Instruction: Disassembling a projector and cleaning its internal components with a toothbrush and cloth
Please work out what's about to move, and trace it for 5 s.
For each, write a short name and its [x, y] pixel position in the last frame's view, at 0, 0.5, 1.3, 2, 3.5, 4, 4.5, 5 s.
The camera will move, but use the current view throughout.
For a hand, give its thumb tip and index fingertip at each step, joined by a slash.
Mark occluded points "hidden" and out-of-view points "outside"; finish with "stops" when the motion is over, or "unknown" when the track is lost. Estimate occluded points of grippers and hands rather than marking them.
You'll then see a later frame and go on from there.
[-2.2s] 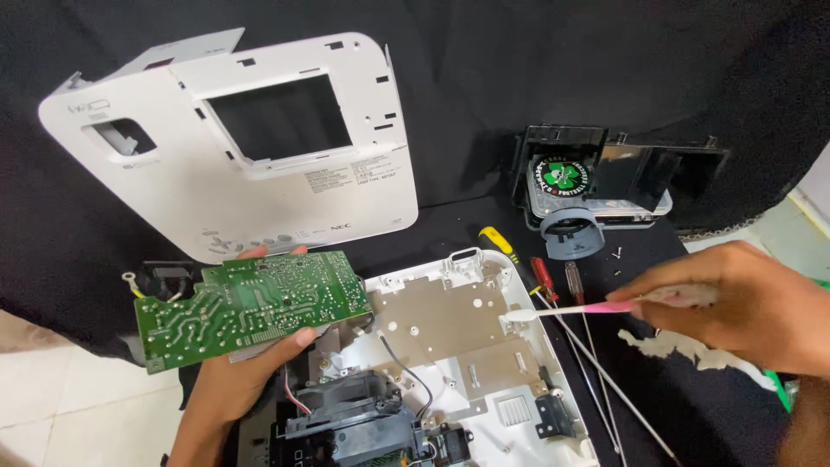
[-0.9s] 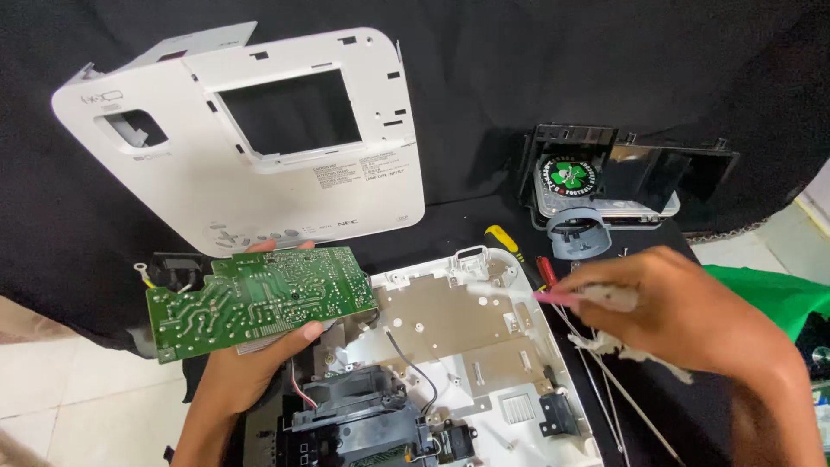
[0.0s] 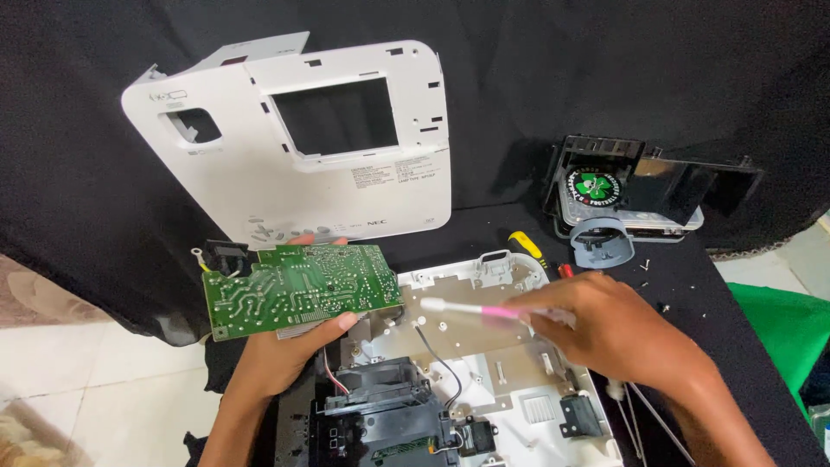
pink and white toothbrush: [499, 311] [480, 319] [506, 283] [519, 259] [512, 276] [531, 268] [532, 276] [526, 279]
right hand: [527, 321]/[492, 311] [507, 326]/[470, 316] [533, 295]/[509, 279] [541, 269]/[520, 256] [540, 282]/[516, 271] [556, 275]/[559, 270] [559, 284]/[558, 280] [554, 292]/[566, 301]

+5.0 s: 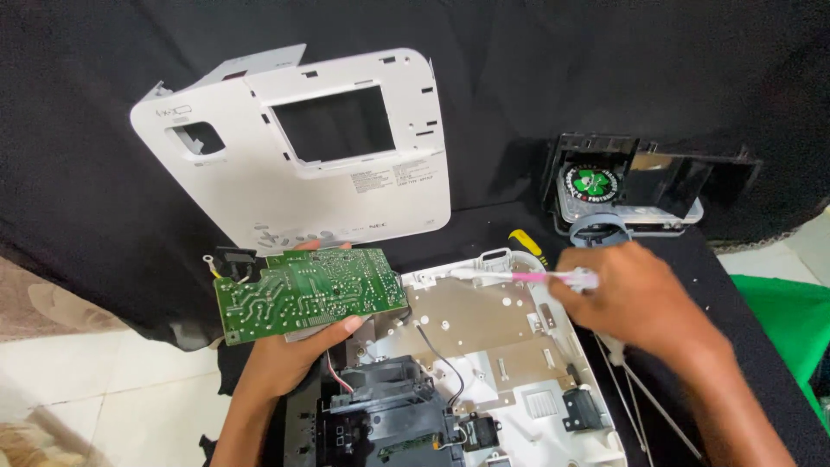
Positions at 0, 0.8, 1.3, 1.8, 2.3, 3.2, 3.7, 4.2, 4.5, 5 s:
pink and white toothbrush: [528, 276] [564, 278] [561, 280] [566, 289] [572, 296] [584, 284] [608, 276] [603, 274] [592, 297] [612, 318]
right hand: [555, 288]/[568, 297] [591, 283]/[598, 300] [581, 286]/[596, 296] [590, 291]/[633, 316] [593, 299]/[635, 318] [606, 298]/[638, 316] [636, 284]/[649, 304] [630, 281]/[641, 291] [623, 300]/[633, 317] [641, 325]/[633, 321]

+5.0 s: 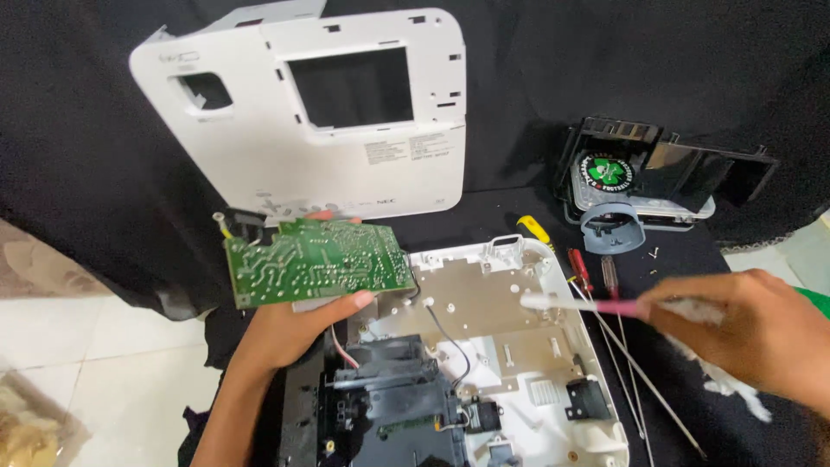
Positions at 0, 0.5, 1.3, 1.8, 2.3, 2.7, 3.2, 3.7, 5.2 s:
pink and white toothbrush: [619, 307] [618, 423] [688, 337] [627, 320] stops
crumpled white tissue: [721, 380] [721, 380] [721, 380] [740, 436] [781, 455] [690, 442] [527, 419] hidden [432, 289]
right hand: [649, 315]/[640, 311] [645, 408]/[620, 406] [753, 343]/[718, 332] [716, 448]/[752, 404] outside/[784, 434] [552, 434]/[526, 394] [536, 427]/[532, 430] [530, 426]/[513, 418] [451, 304]/[453, 307]

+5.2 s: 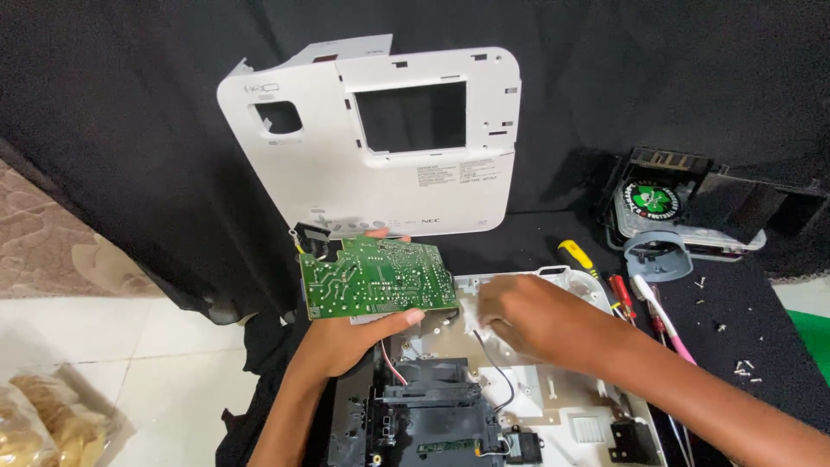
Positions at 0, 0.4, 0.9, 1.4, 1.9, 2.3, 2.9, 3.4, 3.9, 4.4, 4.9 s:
crumpled white tissue: [472, 313] [470, 336] [460, 326] [528, 320] [477, 360] [493, 351] [551, 338] [530, 334] [519, 303] [524, 283] [530, 307]
left hand: [420, 312]/[391, 234] [412, 306]/[382, 236] stops
right hand: [490, 328]/[492, 332] [492, 336]/[437, 322] [516, 345]/[444, 339] [522, 316]/[518, 315] [502, 364]/[482, 374] [537, 356]/[526, 375] [565, 349]/[579, 370] [535, 329]/[544, 345] [523, 282]/[529, 286] [530, 269]/[531, 279] [523, 297]/[530, 283]

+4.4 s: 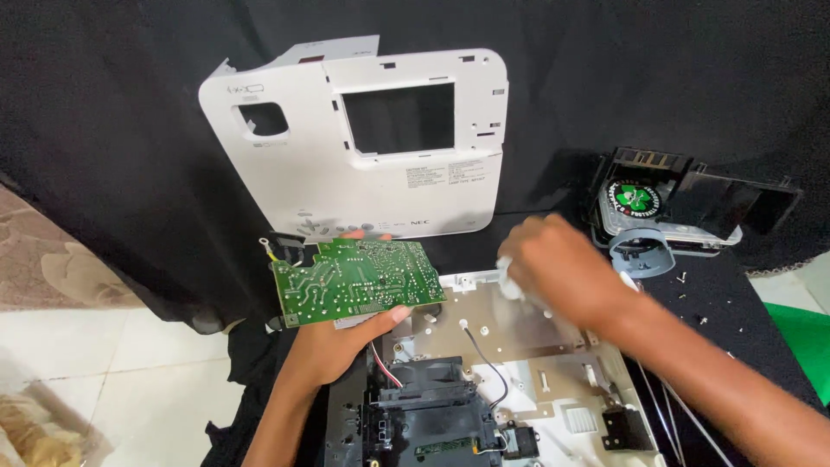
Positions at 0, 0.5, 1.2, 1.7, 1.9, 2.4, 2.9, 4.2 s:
crumpled white tissue: [514, 282] [521, 305] [513, 302] [510, 302] [520, 248] [467, 313] [471, 304] [488, 264]
left hand: [401, 309]/[367, 235] [401, 308]/[368, 235] [400, 309]/[366, 237] [400, 307]/[367, 236] [394, 302]/[358, 232] [388, 300]/[350, 232] [390, 300]/[352, 232] [391, 302]/[355, 236]
right hand: [518, 268]/[520, 277] [512, 296]/[518, 282] [509, 279]/[509, 278] [515, 279]/[535, 289] [523, 246]/[510, 243] [461, 304]/[446, 287] [467, 312]/[473, 314] [484, 248]/[472, 236]

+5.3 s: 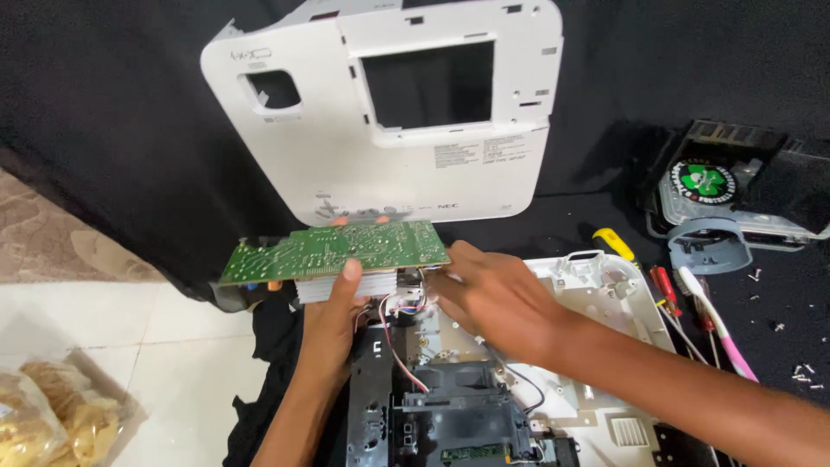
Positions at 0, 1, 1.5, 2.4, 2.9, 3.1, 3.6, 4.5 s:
crumpled white tissue: [450, 315] [434, 301] [438, 295] [438, 302] [445, 301] [482, 305] [579, 228] [619, 213]
left hand: [361, 260]/[344, 223] [377, 267]/[356, 218] [381, 260]/[358, 216] [388, 266]/[357, 216] [367, 265]/[343, 225] [368, 257]/[351, 224] [355, 267]/[341, 222] [362, 267]/[350, 220]
right hand: [437, 293]/[439, 294] [445, 296]/[437, 298] [450, 288]/[460, 289] [431, 288]/[450, 268] [457, 287]/[455, 275] [506, 285]/[485, 292] [569, 252]/[572, 232] [627, 215]/[653, 202]

